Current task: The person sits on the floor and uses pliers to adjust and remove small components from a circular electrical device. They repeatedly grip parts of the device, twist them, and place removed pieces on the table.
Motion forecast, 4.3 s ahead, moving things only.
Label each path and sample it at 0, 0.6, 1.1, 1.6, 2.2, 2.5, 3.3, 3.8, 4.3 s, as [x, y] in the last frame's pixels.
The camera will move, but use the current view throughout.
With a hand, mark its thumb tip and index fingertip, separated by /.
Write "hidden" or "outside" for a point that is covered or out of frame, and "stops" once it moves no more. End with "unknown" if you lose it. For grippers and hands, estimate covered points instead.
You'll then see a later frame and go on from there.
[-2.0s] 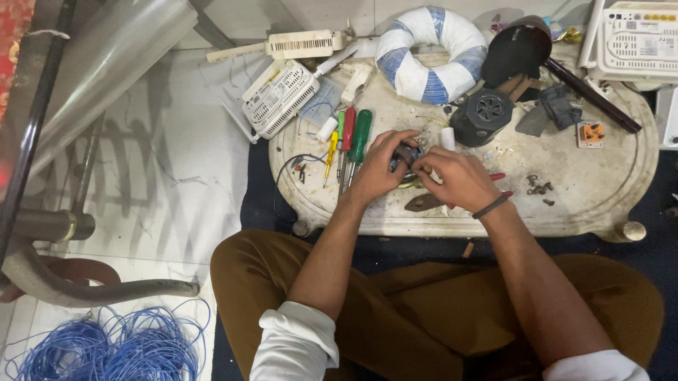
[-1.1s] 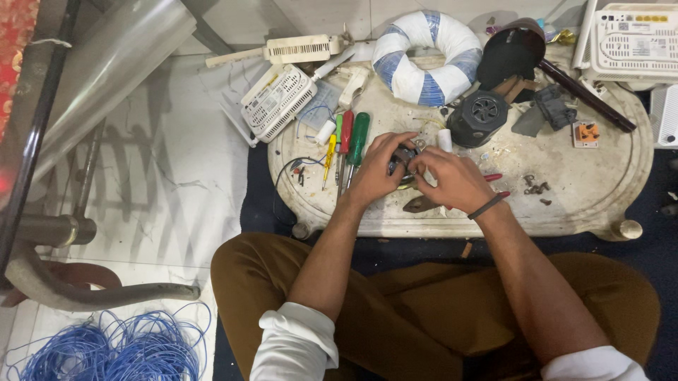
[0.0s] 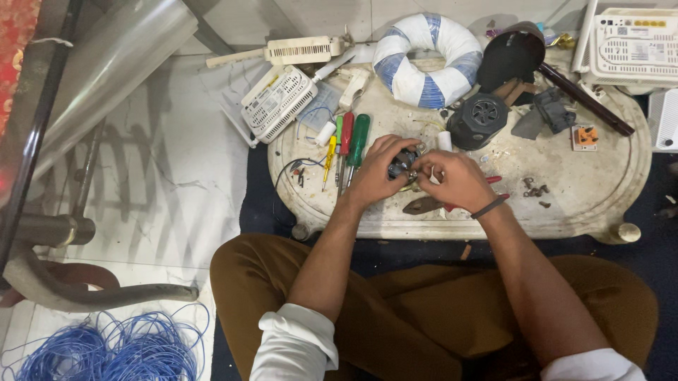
left hand: [405, 177]/[418, 142] [402, 178]/[417, 140] [402, 177]/[418, 141] [403, 178]/[417, 139] [403, 175]/[403, 119] [392, 168]/[390, 112] [401, 169]/[401, 148] [409, 172]/[406, 151] [409, 166]/[405, 152]

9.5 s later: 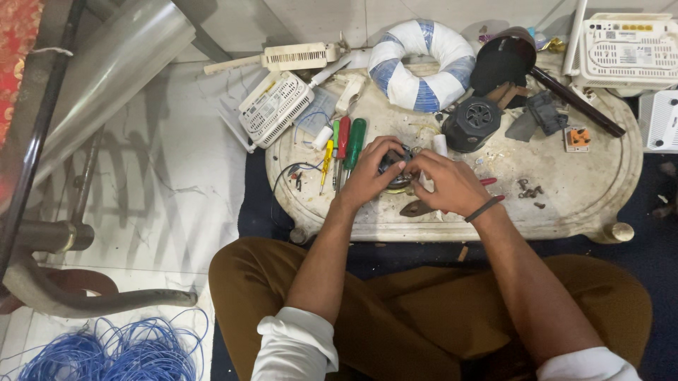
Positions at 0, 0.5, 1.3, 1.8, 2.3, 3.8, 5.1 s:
left hand: [404, 166]/[400, 155] [404, 166]/[401, 155] [404, 166]/[401, 155] [404, 166]/[401, 155] [405, 166]/[401, 155] [381, 158]/[384, 146] [379, 149]/[379, 146]
right hand: [414, 185]/[412, 170] [412, 186]/[411, 172] [404, 185]/[411, 171] [413, 184]/[410, 174] [409, 184]/[409, 176] [400, 180]/[409, 163] [402, 176]/[407, 164]

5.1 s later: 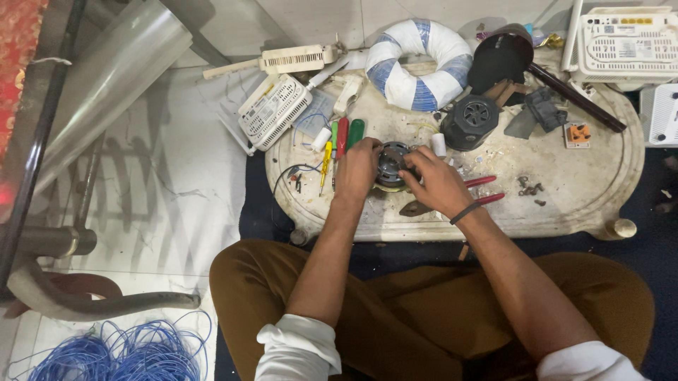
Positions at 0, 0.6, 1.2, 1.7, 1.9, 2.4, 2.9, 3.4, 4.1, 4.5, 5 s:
round metal electric motor: [393, 165] [396, 164] [398, 168] [400, 166] [399, 164] [399, 158] [397, 156] [389, 149] stops
red-handled pliers: [439, 204] [439, 204] [439, 204] [439, 204] [441, 199] [441, 198] [449, 186] [446, 182] [441, 183] [442, 182] [436, 196]
left hand: [378, 148]/[377, 146] [380, 150]/[388, 140] [385, 153]/[392, 142] [394, 194]/[397, 140] [398, 190]/[391, 137] [399, 185]/[390, 128] [400, 181]/[390, 130] [396, 171]/[376, 125] stops
right hand: [401, 175]/[406, 164] [404, 172]/[411, 154] [412, 168]/[417, 143] [438, 167]/[437, 147] [445, 208]/[443, 193] [443, 207]/[437, 194] [444, 197]/[447, 181] [455, 194]/[435, 171] [440, 204]/[428, 172] [434, 205]/[427, 174] [439, 204]/[421, 181]

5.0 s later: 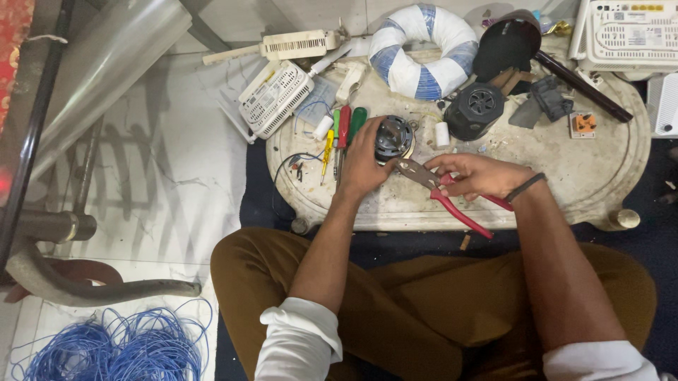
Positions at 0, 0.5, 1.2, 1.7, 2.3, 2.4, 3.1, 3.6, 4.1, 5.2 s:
red-handled pliers: [439, 185] [433, 176] [431, 177] [427, 182] [438, 168] [440, 164] [440, 174] [423, 183] [433, 180] [453, 175]
right hand: [442, 194]/[424, 171] [426, 193]/[424, 171] [414, 199]/[440, 164] [419, 200]/[431, 187] [442, 189]/[450, 181] [444, 185]/[449, 171] [423, 200]/[444, 177] [411, 196]/[427, 191] [427, 199]/[435, 197] [453, 194]/[448, 174]

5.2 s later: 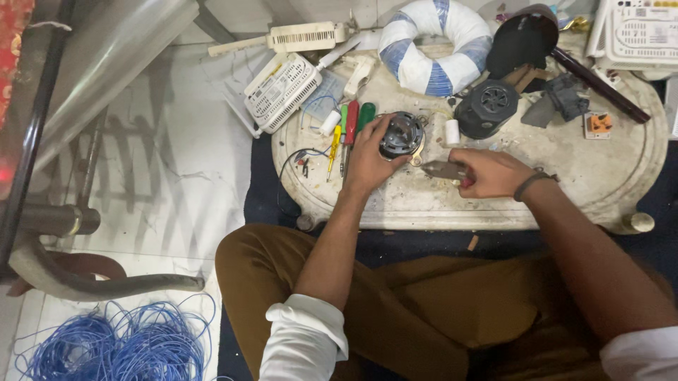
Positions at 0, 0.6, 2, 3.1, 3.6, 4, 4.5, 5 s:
round metal electric motor: [402, 137] [407, 144] [409, 150] stops
red-handled pliers: [462, 173] [458, 185] [453, 189] stops
left hand: [409, 162]/[392, 113] [413, 171]/[401, 122] [416, 180]/[407, 125] [417, 184]/[410, 126] [409, 154]/[408, 129] [411, 161]/[403, 116] [410, 159]/[399, 117] [410, 156]/[412, 124]
right hand: [461, 193]/[456, 172] [468, 193]/[451, 178] [427, 166]/[431, 153] [425, 169]/[434, 160] [425, 173]/[433, 162] [424, 176]/[433, 162] [428, 175]/[429, 163] [425, 174]/[427, 162]

